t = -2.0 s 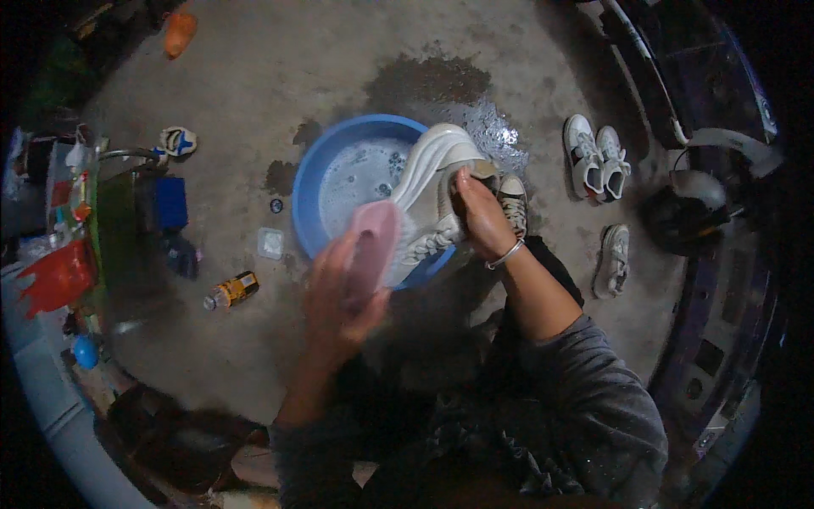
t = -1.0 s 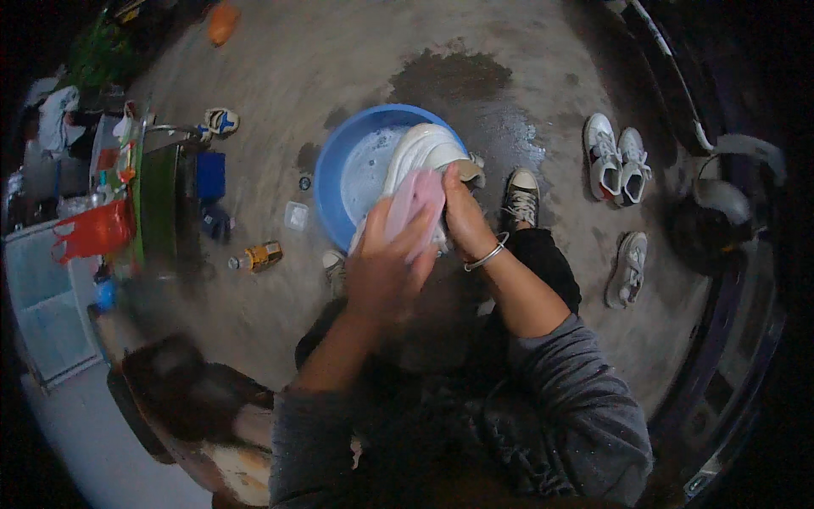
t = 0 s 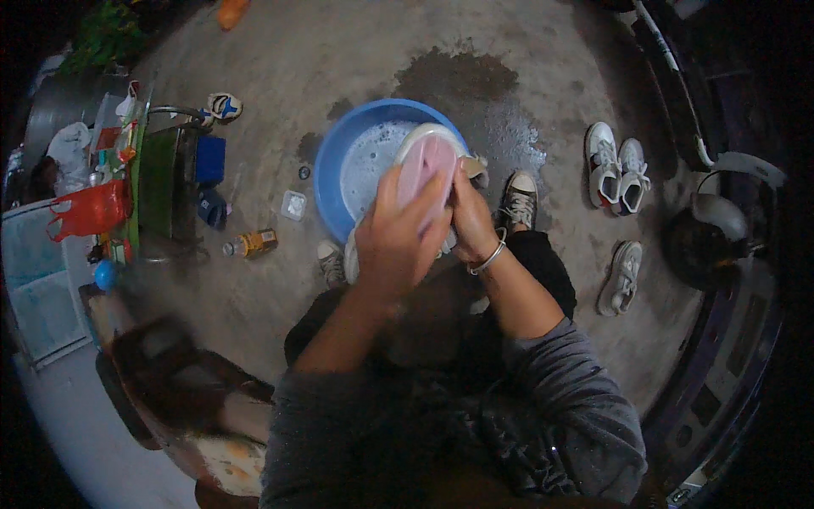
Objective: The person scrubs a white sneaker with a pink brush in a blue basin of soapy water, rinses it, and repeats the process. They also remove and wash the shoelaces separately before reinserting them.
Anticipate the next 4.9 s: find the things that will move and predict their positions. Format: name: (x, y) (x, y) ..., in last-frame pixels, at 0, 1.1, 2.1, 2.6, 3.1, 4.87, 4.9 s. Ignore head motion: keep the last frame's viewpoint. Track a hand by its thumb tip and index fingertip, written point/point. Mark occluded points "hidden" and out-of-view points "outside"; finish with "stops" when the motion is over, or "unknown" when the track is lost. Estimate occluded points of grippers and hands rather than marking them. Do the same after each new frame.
white sneaker with tan trim: (439, 137) (458, 227) (432, 210) (445, 206) (471, 191) (453, 170) (454, 166)
pink scrub brush: (426, 178) (450, 146) (402, 117) (375, 199) (434, 214) (430, 198) (431, 191)
left hand: (442, 220)/(440, 176) (461, 191)/(465, 146) (411, 143)/(401, 109) (369, 202)/(365, 174) (436, 254)/(420, 181) (433, 223)/(432, 194) (437, 220)/(436, 191)
right hand: (463, 157)/(428, 164) (495, 158)/(442, 164) (479, 161)/(457, 182) (504, 154)/(474, 170) (515, 153)/(487, 161) (456, 144)/(449, 167) (454, 146)/(449, 168)

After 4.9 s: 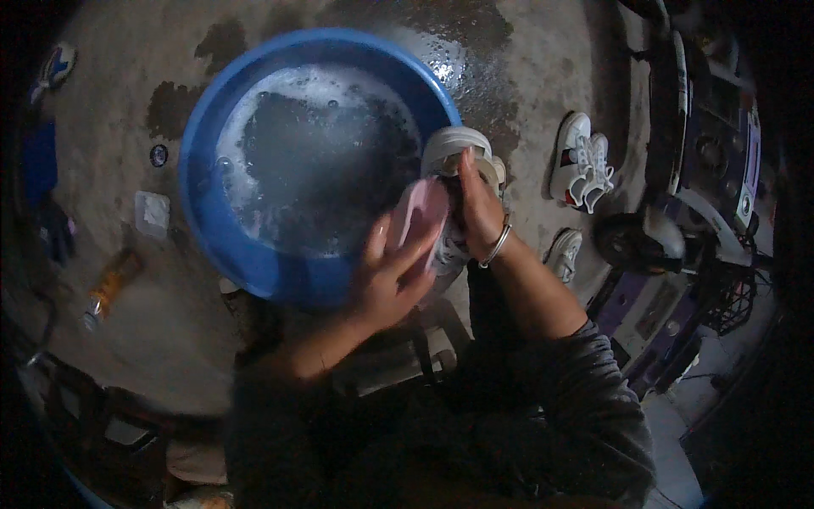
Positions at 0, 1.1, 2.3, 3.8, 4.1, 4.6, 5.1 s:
white sneaker with tan trim: (452, 178) (451, 194) (430, 209) (438, 210) (421, 207) stops
pink scrub brush: (417, 227) (412, 220) (358, 227) (402, 171) (342, 242) (353, 174) (338, 214)
left hand: (428, 275)/(435, 235) (419, 261)/(423, 216) (357, 268)/(366, 227) (402, 221)/(409, 163) (345, 272)/(354, 231) (362, 217)/(354, 165) (343, 264)/(346, 215)
right hand: (466, 150)/(432, 170) (468, 152)/(454, 165) (471, 143)/(447, 157) stops

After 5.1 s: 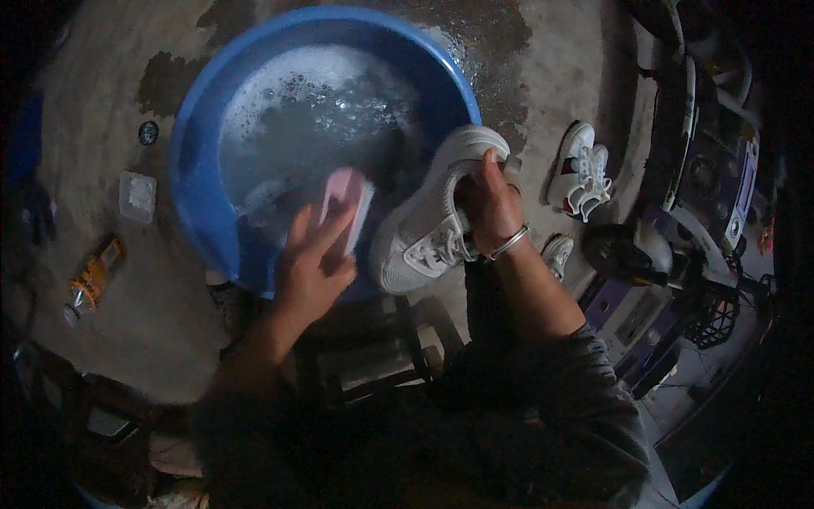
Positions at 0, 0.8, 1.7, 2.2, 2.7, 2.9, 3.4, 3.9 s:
white sneaker with tan trim: (435, 211) (434, 211) (443, 214) (569, 411) outside outside hidden hidden
pink scrub brush: (343, 214) (319, 175) (402, 194) (334, 466) outside outside hidden outside
left hand: (347, 266)/(353, 215) (328, 210)/(326, 166) (396, 239)/(421, 199) (360, 460)/(342, 465) outside outside outside outside
right hand: (489, 150)/(462, 157) (510, 149)/(462, 149) (488, 153)/(437, 161) (544, 422)/(590, 395) (592, 496)/outside outside outside outside

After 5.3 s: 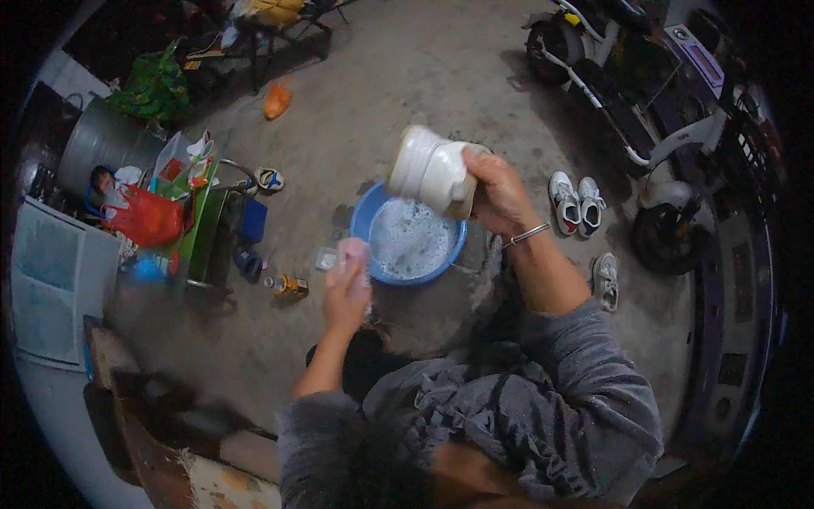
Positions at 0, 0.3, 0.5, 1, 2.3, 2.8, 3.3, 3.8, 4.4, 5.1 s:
white sneaker with tan trim: (432, 173) (413, 200) (399, 222) (365, 226) (405, 211) (410, 187) (415, 168) (416, 217) (422, 196) (420, 213)
pink scrub brush: (355, 267) (373, 253) (371, 267) hidden (359, 220) (390, 241) (413, 217) (352, 145) (348, 191) (389, 198)
left hand: (361, 285)/(357, 256) (356, 248)/(376, 237) (352, 259)/(397, 242) (366, 254)/(393, 242) (374, 255)/(363, 219) (405, 272)/(399, 237) (428, 251)/(426, 210) (365, 171)/(355, 144) (359, 194)/(347, 183) (411, 219)/(399, 205)
right hand: (465, 149)/(444, 158) (431, 260)/(457, 254) (423, 290)/(446, 275) (398, 314)/(401, 298) (430, 246)/(420, 233) (437, 220)/(434, 209) (450, 219)/(442, 204) (446, 232)/(435, 215) (450, 222)/(441, 204) (443, 227)/(437, 205)

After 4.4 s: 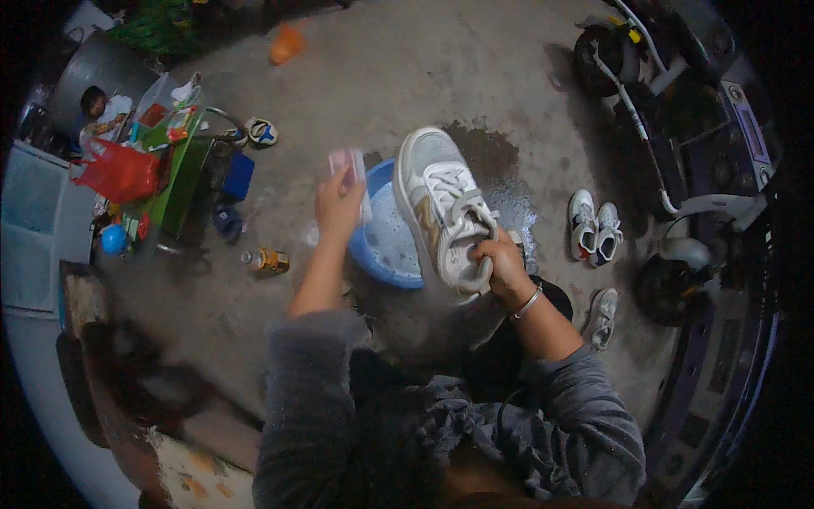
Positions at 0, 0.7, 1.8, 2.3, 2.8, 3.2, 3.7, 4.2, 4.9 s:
white sneaker with tan trim: (445, 210) (431, 215) (455, 279) (503, 279) (510, 272) (527, 257) (535, 263) (545, 253) (471, 259)
pink scrub brush: (350, 181) (406, 222) stops
left hand: (364, 187)/(350, 169) (421, 224)/(409, 203) (386, 189)/(383, 167) (466, 188)/(469, 148) (454, 284)/(457, 268) (488, 263)/(489, 229) (505, 278)/(515, 235) (525, 272)/(527, 238) (440, 222)/(430, 194)
right hand: (474, 252)/(465, 223) (455, 238)/(453, 210) (472, 281)/(479, 272) (488, 284)/(433, 317) (465, 233)/(430, 227) (453, 223)/(422, 206) (496, 216)/(450, 196) (528, 224)/(490, 196) (535, 210)/(525, 225)

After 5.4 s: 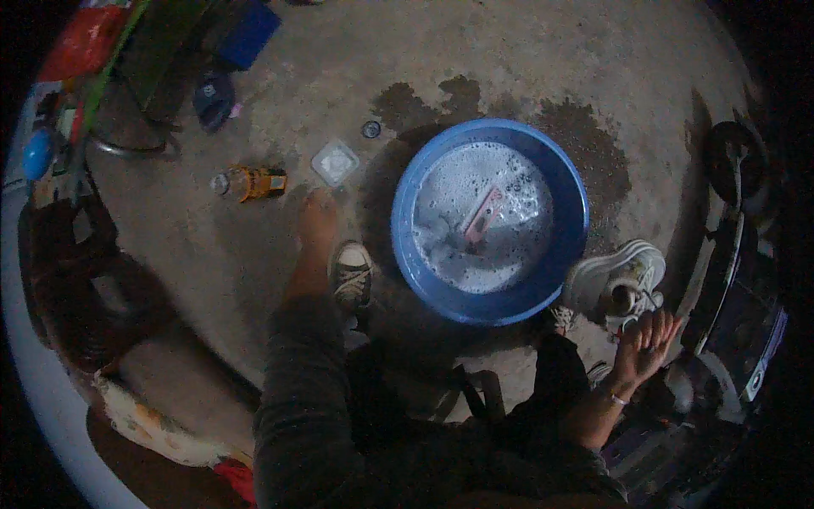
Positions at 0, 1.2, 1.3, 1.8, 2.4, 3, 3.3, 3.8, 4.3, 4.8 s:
white sneaker with tan trim: (613, 282) (586, 241) (586, 242) (612, 294) (640, 443) (543, 502) outside outside outside outside
left hand: (329, 201)/(320, 194) (324, 166)/(322, 165) (323, 165)/(321, 165) (508, 252)/(509, 242) (634, 457)/(658, 442) outside/(683, 497) outside/(665, 501) outside outside outside
right hand: (682, 317)/(665, 340) (666, 274)/(651, 293) (666, 276)/(651, 295) (663, 311)/(646, 322) (654, 417)/(653, 410) outside outside outside outside outside

